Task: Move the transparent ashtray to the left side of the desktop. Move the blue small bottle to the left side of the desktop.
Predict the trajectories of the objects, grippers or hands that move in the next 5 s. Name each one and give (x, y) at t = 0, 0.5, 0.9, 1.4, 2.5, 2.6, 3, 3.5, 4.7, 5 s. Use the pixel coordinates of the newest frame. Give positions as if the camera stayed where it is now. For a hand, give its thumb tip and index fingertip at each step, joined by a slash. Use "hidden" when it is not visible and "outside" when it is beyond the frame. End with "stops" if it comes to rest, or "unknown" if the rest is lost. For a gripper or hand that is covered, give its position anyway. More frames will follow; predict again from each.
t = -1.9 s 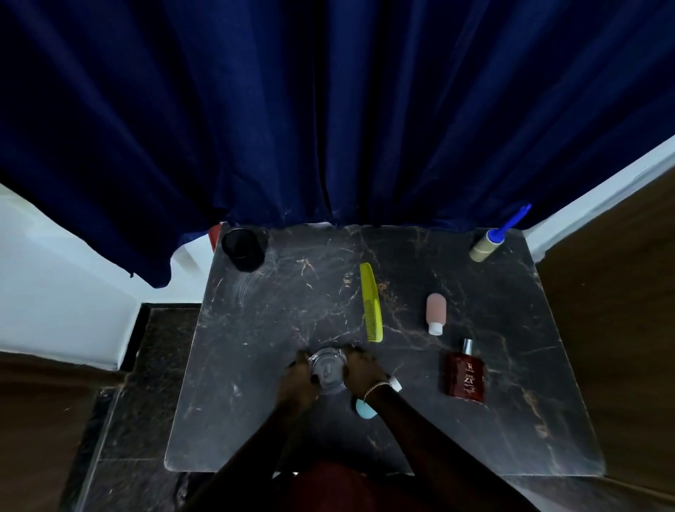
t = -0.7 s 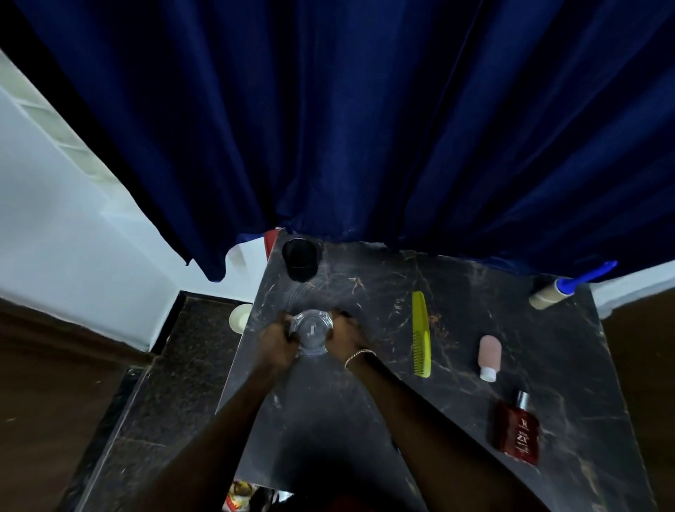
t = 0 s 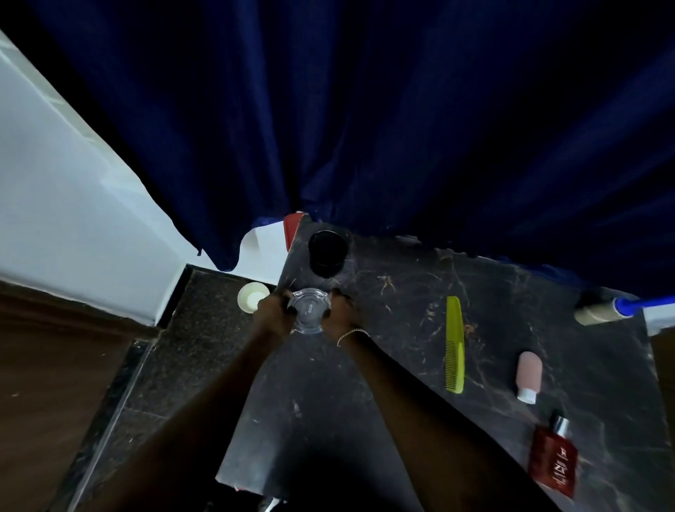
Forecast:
small light blue bottle: hidden hidden hidden hidden (461, 468) (462, 466) (465, 459) (451, 448) (368, 349) (367, 328)
left hand: (290, 311)/(293, 302) (284, 310)/(285, 302) (287, 311)/(287, 301) (291, 314)/(279, 306) (452, 459)/(435, 430) (454, 470)/(438, 439) (457, 480)/(443, 445) (445, 470)/(438, 443) (359, 357)/(366, 343) (354, 335)/(355, 327)
right hand: (329, 313)/(333, 299) (321, 314)/(326, 299) (322, 313)/(326, 303) (324, 312)/(334, 313) (468, 457)/(483, 446) (460, 459)/(476, 446) (457, 465)/(470, 446) (445, 451)/(455, 426) (357, 363)/(366, 342) (359, 341)/(365, 324)

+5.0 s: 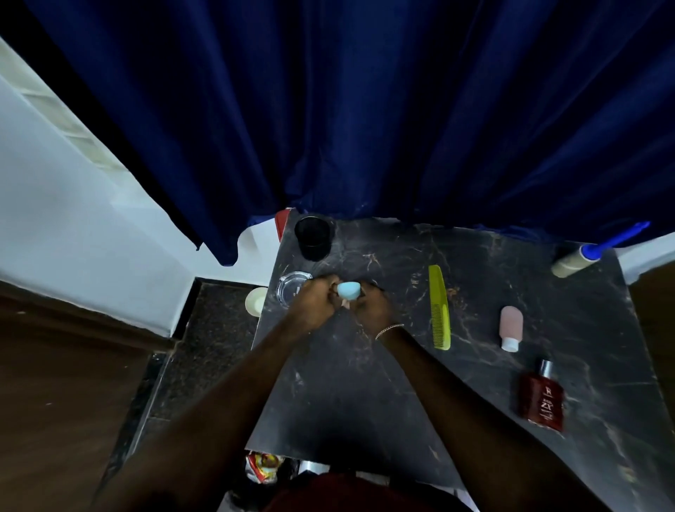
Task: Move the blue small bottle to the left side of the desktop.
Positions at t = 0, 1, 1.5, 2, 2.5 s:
small light blue bottle: (349, 290) (344, 273) stops
left hand: (339, 299)/(339, 292) (340, 279)/(342, 273) (345, 280)/(342, 274) (333, 288)/(333, 263) (362, 321)/(352, 298)
right hand: (346, 307)/(350, 292) (335, 282)/(346, 272) (336, 284)/(346, 274) (344, 290)/(350, 267) (382, 328)/(396, 301)

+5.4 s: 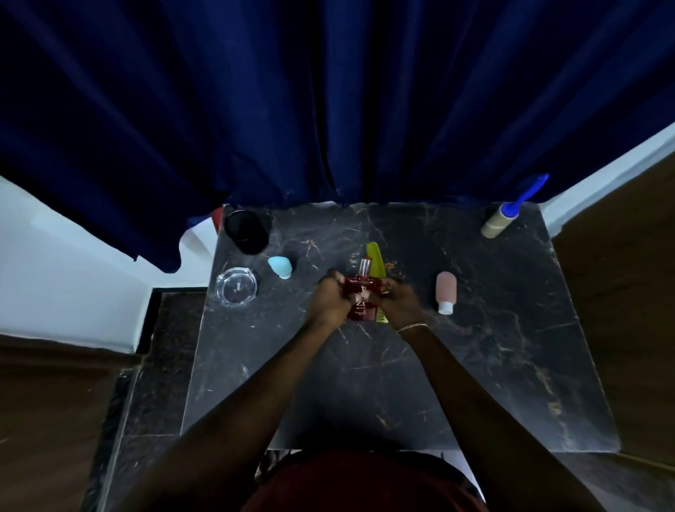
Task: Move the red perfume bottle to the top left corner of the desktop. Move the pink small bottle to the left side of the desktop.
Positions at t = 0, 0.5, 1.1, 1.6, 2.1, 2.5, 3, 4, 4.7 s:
red perfume bottle: (362, 297) (324, 234) (295, 217) (291, 225) stops
left hand: (364, 295)/(349, 288) (314, 238)/(306, 221) (277, 215)/(276, 207) (275, 220)/(273, 215) (277, 226)/(276, 213) (273, 229)/(267, 199) (314, 264)/(302, 236) (454, 296)/(437, 291) (446, 304)/(439, 295)
right hand: (366, 301)/(372, 293) (325, 240)/(329, 226) (297, 223)/(298, 215) (296, 227)/(296, 222) (294, 228)/(294, 220) (299, 232)/(302, 209) (338, 269)/(350, 242) (453, 300)/(456, 301) (446, 306)/(449, 299)

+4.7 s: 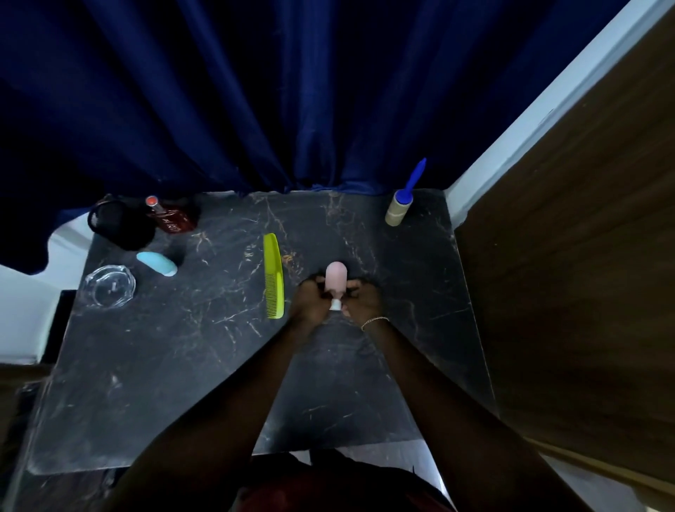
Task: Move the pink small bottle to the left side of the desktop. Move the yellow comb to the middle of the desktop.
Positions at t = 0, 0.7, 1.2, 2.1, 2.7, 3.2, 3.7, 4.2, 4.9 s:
small pink bottle: (335, 283) (258, 288) (197, 287) (143, 298) stops
yellow comb: (273, 276) (273, 276) (273, 276) (273, 276) (273, 276) (273, 276) (273, 276) (270, 271) (240, 258)
left hand: (334, 296)/(330, 287) (254, 305)/(246, 296) (187, 308)/(178, 297) (133, 307)/(122, 297) (144, 313)/(130, 301) (144, 329)/(129, 313) (211, 321)/(199, 327) (251, 303)/(242, 311) (240, 309)/(240, 308)
right hand: (337, 299)/(340, 291) (263, 308)/(264, 296) (196, 307)/(203, 295) (150, 302)/(157, 295) (152, 310)/(152, 298) (166, 319)/(174, 293) (256, 303)/(277, 283) (269, 302)/(295, 284) (239, 302)/(245, 296)

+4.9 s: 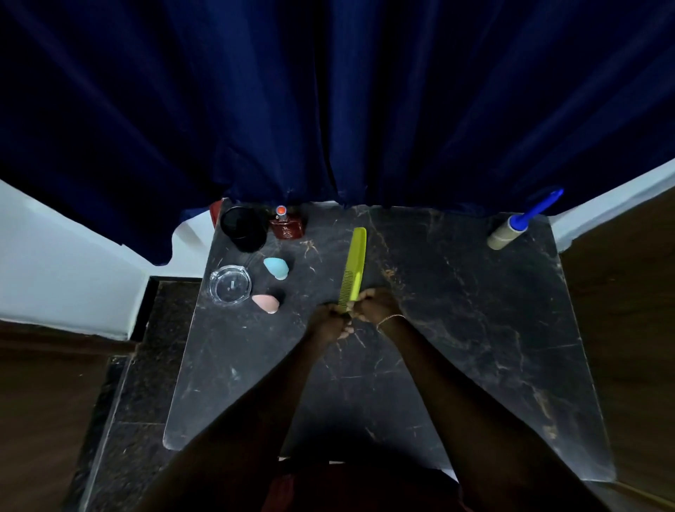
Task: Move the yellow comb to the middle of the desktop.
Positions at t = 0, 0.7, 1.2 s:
yellow comb: (353, 270) (320, 270) (319, 270)
left hand: (349, 319)/(351, 318) (325, 309)/(326, 311) (322, 309)/(314, 309)
right hand: (349, 312)/(356, 307) (321, 303)/(326, 299) (318, 303)/(326, 304)

